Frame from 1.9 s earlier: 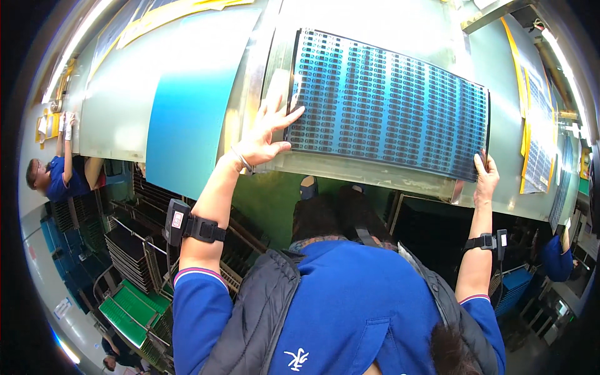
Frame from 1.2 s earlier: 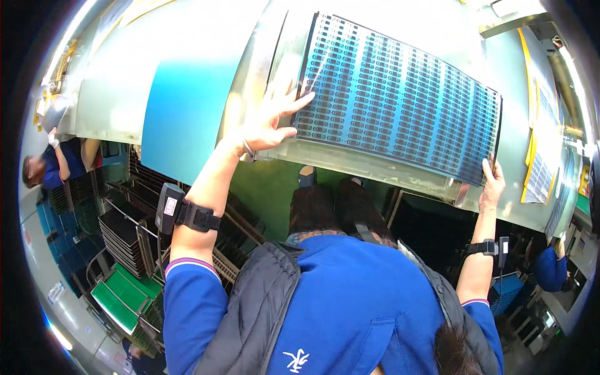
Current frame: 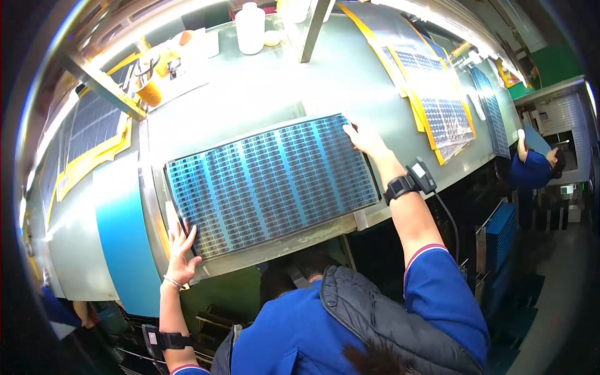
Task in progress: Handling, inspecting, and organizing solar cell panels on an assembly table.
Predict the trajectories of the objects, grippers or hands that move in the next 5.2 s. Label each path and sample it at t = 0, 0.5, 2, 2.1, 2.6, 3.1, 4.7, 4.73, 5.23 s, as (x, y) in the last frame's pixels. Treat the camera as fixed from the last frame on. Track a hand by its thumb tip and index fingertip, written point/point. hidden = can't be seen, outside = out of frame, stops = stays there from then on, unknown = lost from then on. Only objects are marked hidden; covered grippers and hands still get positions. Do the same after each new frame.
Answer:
blue panel: (272, 186) (269, 186) (275, 183) (275, 183) (275, 183) (275, 183) (273, 195) (272, 198) (220, 272)
right hand: (341, 128)/(343, 113) (343, 122)/(340, 112) (338, 143)/(349, 118) (352, 180)/(360, 142) (369, 199)/(371, 165) (339, 131)/(344, 110) (384, 175)/(379, 164) (389, 166)/(383, 156) (317, 145)/(318, 120)

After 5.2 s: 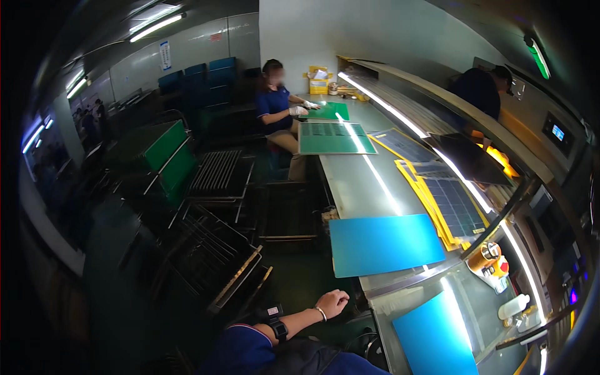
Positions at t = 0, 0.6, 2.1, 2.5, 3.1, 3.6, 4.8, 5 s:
blue panel: (386, 245) (386, 245) (386, 245) (386, 247) (386, 284) (388, 279) (393, 285) (402, 306)
transparent film with black pattern: hidden hidden hidden hidden (385, 282) (387, 277) (389, 276) (406, 289)
left hand: (346, 300)/(347, 298) (330, 300)/(333, 296) (338, 281)/(353, 276) (343, 269)/(357, 266) (335, 262)/(332, 258) (328, 323)/(354, 312) (370, 307)/(369, 307) (386, 308)/(388, 309)
right hand: (461, 370)/(474, 364) (423, 359)/(431, 351) (420, 358)/(431, 357) (419, 353)/(430, 352) (386, 309)/(382, 306) (379, 309)/(374, 306) (387, 312)/(387, 308) (402, 327)/(407, 321)

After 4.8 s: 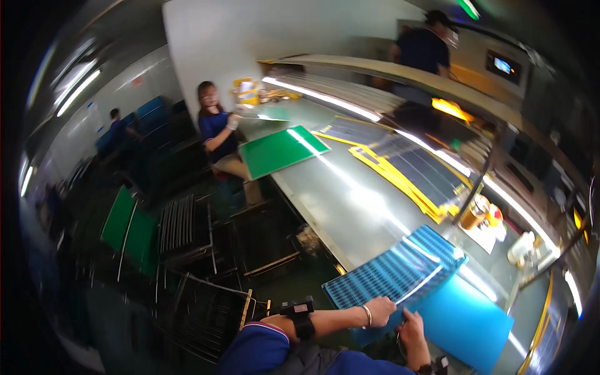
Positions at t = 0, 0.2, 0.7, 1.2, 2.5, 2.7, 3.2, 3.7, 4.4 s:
blue panel: (398, 281) (416, 297) hidden hidden hidden hidden hidden hidden hidden
transparent film with black pattern: (392, 277) (415, 285) (441, 310) (444, 283) (444, 295) (447, 291) (465, 266) (451, 322) (436, 333)
left hand: (387, 315)/(385, 315) (403, 312)/(405, 311) (405, 301)/(404, 300) (415, 272)/(415, 267) (429, 274)/(432, 267) (431, 271)/(435, 263) (440, 263)/(445, 255) (413, 305)/(420, 303) (385, 327)/(384, 309)
right hand: (404, 310)/(402, 306) (425, 318)/(428, 311) unknown

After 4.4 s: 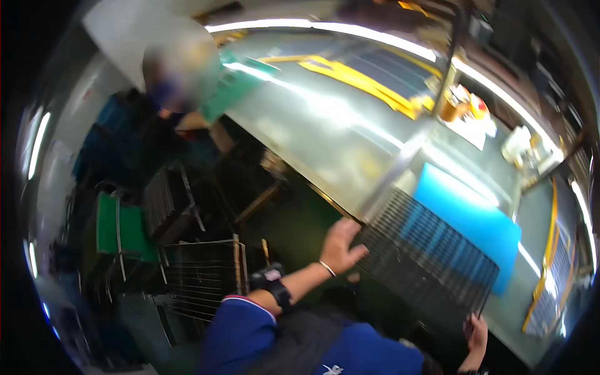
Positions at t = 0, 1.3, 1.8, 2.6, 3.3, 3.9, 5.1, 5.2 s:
blue panel: (464, 220) (464, 220) (464, 220) (464, 220) (464, 220) (464, 220) (453, 242) (452, 242)
transparent film with black pattern: (429, 258) (454, 235) (454, 237) (454, 239) (455, 236) (454, 238) (448, 244) (448, 244)
left hand: (365, 255)/(359, 233) (396, 236)/(410, 220) (399, 241)/(411, 220) (398, 242)/(412, 222) (401, 232)/(412, 217) (397, 239)/(410, 219) (388, 240)/(400, 219) (389, 240)/(400, 219)
right hand: (475, 314)/(474, 312) (512, 280)/(513, 275) (511, 280)/(513, 275) (510, 281)/(513, 277) (512, 280)/(514, 275) (513, 280)/(515, 275) (514, 253)/(515, 248) (513, 248)/(515, 243)

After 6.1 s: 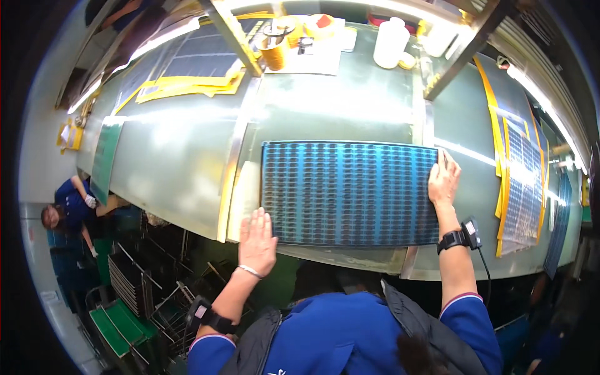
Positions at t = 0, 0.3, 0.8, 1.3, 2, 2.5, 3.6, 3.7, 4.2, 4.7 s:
blue panel: (350, 194) (350, 194) (350, 194) (350, 194) (335, 227) (505, 6) hidden hidden hidden hidden
transparent film with black pattern: (350, 194) (350, 194) (350, 194) (350, 194) (335, 227) (505, 6) hidden hidden hidden hidden
black copper-edged panel: hidden hidden hidden hidden (127, 32) hidden (151, 24) (153, 26) (181, 183) (181, 172)
stack of black copper-edged panels: hidden hidden hidden hidden hidden hidden (150, 44) (150, 49) (180, 192) (187, 183)
left hand: (275, 236)/(267, 212) (286, 161)/(272, 143) (276, 160)/(265, 140) (284, 164)/(263, 141) (242, 258)/(248, 248) (91, 296)/(71, 293) (139, 41)/(141, 40) (139, 52)/(135, 54) (163, 225)/(163, 220) (184, 227)/(185, 230)
right hand: (436, 164)/(442, 149) (436, 165)/(442, 150) (431, 240)/(449, 207) (427, 174)/(441, 155) (413, 278)/(411, 271) unknown

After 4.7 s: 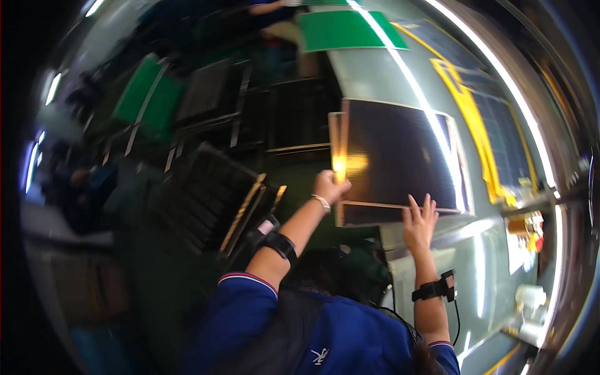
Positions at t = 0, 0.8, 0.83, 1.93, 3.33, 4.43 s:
black copper-edged panel: (401, 157) (406, 153) (406, 153) (419, 128) (429, 310) (431, 301)
left hand: (352, 185)/(343, 183) (215, 171)/(213, 174) (215, 170)/(214, 173) (375, 225)/(375, 230) (379, 233)/(390, 214) (358, 204)/(357, 202)
right hand: (406, 210)/(412, 196) (430, 265)/(441, 265) (429, 265)/(440, 264) (387, 298)/(409, 280) (413, 363)/(407, 362) (414, 361)/(409, 361)

